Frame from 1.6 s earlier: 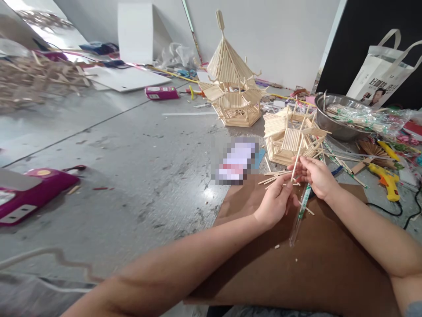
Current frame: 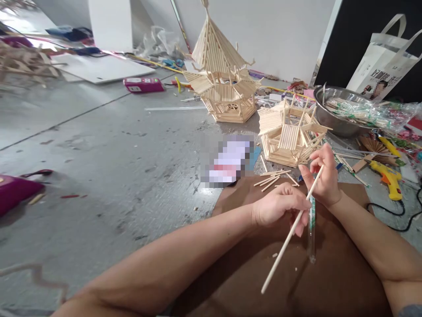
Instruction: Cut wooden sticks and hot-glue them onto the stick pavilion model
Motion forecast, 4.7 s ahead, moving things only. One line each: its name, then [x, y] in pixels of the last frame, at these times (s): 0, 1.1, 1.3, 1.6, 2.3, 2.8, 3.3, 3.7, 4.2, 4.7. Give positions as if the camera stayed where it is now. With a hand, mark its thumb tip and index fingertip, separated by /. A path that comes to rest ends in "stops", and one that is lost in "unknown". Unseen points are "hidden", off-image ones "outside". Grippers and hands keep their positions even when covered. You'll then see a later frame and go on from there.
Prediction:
long wooden stick: [293, 229] [287, 197] [294, 183] [294, 187] [294, 170] [294, 170] [293, 170] [293, 170] [293, 172] [290, 177]
left hand: [312, 205]/[307, 225] [307, 192]/[296, 203] [303, 188]/[303, 185] [302, 176]/[302, 182] [300, 166]/[301, 174] [300, 166]/[300, 172] [301, 164]/[301, 173] [302, 163]/[301, 173] [298, 162]/[300, 171] [296, 162]/[297, 178]
right hand: [303, 169]/[309, 148] [301, 159]/[293, 166] [301, 152]/[298, 163] [298, 151]/[295, 163] [297, 151]/[292, 157] [297, 151]/[292, 156] [296, 150]/[293, 156] [296, 152]/[292, 156] [295, 154]/[292, 158] [295, 165]/[291, 172]

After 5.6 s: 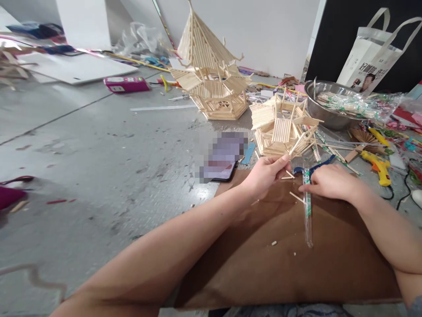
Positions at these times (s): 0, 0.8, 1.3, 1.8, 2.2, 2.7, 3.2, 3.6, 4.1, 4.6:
blue pipe cutter: [311, 171] [316, 179] [354, 153] [342, 152] [348, 158] [326, 164] [312, 177] stops
long wooden stick: [288, 158] [289, 161] [288, 159] [288, 163] [295, 170] [290, 161] [291, 171] stops
clear and green chopstick wrapper: [307, 203] [346, 165] stops
left hand: [292, 154]/[289, 171] [293, 158]/[290, 174] [293, 157]/[292, 173] [294, 160]/[288, 176] [300, 167]/[294, 185] [293, 160]/[289, 177] [296, 169]/[293, 185] [298, 172]/[294, 187] [297, 173]/[294, 187] [297, 174]/[296, 180]
right hand: [300, 188]/[320, 192] [325, 192]/[333, 189] [364, 170]/[363, 171] [337, 174]/[336, 172] [339, 185]/[318, 156] [323, 183]/[322, 164] [316, 193]/[312, 172] [316, 195]/[311, 175] [317, 196]/[310, 179] [316, 194]/[312, 182]

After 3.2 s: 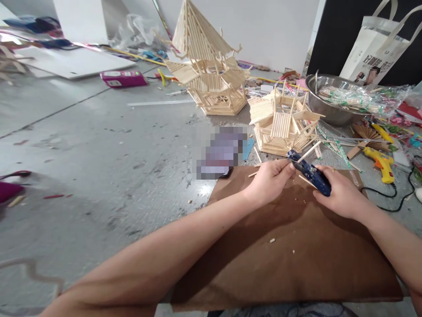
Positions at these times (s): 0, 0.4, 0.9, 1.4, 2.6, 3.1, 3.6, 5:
left hand: [295, 165]/[292, 182] [297, 168]/[293, 184] [296, 170]/[293, 184] [296, 170]/[296, 177] [297, 170]/[296, 178] [301, 168]/[301, 177] [300, 169]/[300, 179] [296, 169]/[296, 176]
right hand: [316, 190]/[312, 169] [316, 192]/[311, 172] [317, 193]/[310, 176] [316, 191]/[312, 179] [316, 191]/[313, 176] stops

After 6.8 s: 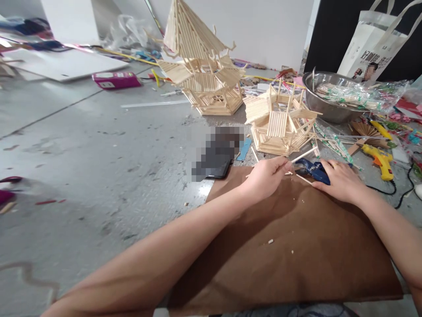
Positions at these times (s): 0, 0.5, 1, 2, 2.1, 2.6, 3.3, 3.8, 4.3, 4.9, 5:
long wooden stick: [290, 163] [293, 182] [292, 185] [276, 191] [277, 190] [274, 173] [271, 177] [281, 174] [288, 180] [295, 199] [294, 198]
short wooden stick piece: hidden hidden hidden [312, 192] [314, 191] [298, 198] [303, 190] [304, 200] stops
left hand: [290, 165]/[288, 175] [299, 182]/[292, 189] [299, 186]/[293, 192] [301, 194]/[297, 201] [305, 192]/[298, 201] [294, 174]/[298, 176] [287, 177]/[289, 177] [288, 173]/[293, 179] [296, 182]/[300, 183] [297, 198]/[295, 203] [298, 200]/[293, 203]
right hand: [314, 182]/[320, 160] [310, 184]/[305, 176] [308, 186]/[312, 188] [310, 193]/[314, 199] [314, 190]/[317, 197] [302, 198]/[296, 194] [306, 190]/[306, 192] [306, 191]/[305, 191] [313, 179]/[310, 180] [313, 202]/[315, 201] [312, 201]/[316, 204]

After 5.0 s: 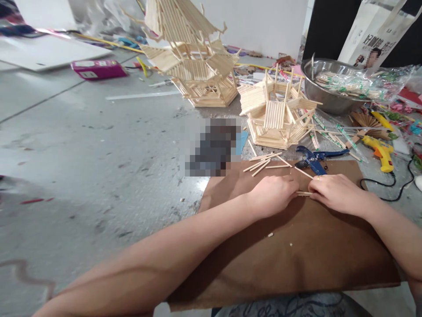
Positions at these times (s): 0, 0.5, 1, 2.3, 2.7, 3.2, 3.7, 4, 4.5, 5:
blue pipe cutter: [313, 159] [313, 159] [313, 159] [313, 159] [313, 159] [313, 159] [317, 165] [328, 154] [350, 135] [343, 143]
long wooden stick: [293, 192] [293, 177] [298, 179] [299, 177] [299, 176] [287, 156] [285, 155] [283, 150] [283, 152] [291, 163]
short wooden stick piece: [305, 195] [306, 172] [311, 171] [314, 167] [314, 167] [306, 175] [304, 178] stops
left hand: [297, 193]/[292, 196] [300, 179]/[294, 190] [312, 179]/[312, 191] [304, 178]/[307, 184] [302, 178]/[305, 187] [291, 158]/[292, 168] [290, 155]/[290, 163] [289, 151]/[289, 158] [290, 152]/[292, 157] [298, 164]/[299, 174]
right hand: [311, 194]/[315, 197] [313, 173]/[313, 167] [309, 172]/[305, 175] [314, 164]/[314, 170] [314, 164]/[313, 170] [311, 174]/[309, 174] [322, 182]/[331, 178] [332, 167]/[339, 164] [355, 167]/[343, 152] [335, 178]/[324, 166]

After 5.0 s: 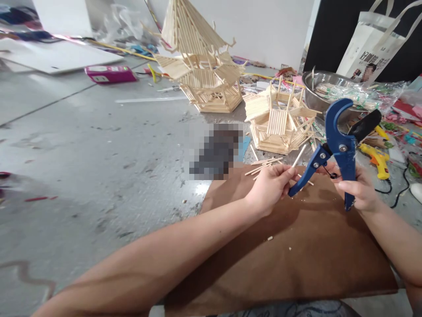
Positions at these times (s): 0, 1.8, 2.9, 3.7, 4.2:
blue pipe cutter: [340, 150] [335, 166] [309, 170] stops
long wooden stick: [292, 168] [286, 161] [291, 162] stops
left hand: [299, 169]/[299, 178] [294, 163]/[294, 172] [297, 165]/[293, 175] [297, 169]/[293, 173] [299, 169]/[290, 171]
right hand: [334, 183]/[323, 171] [333, 207]/[314, 165] [320, 188]/[307, 162] [322, 188]/[309, 164] [321, 188]/[308, 166]

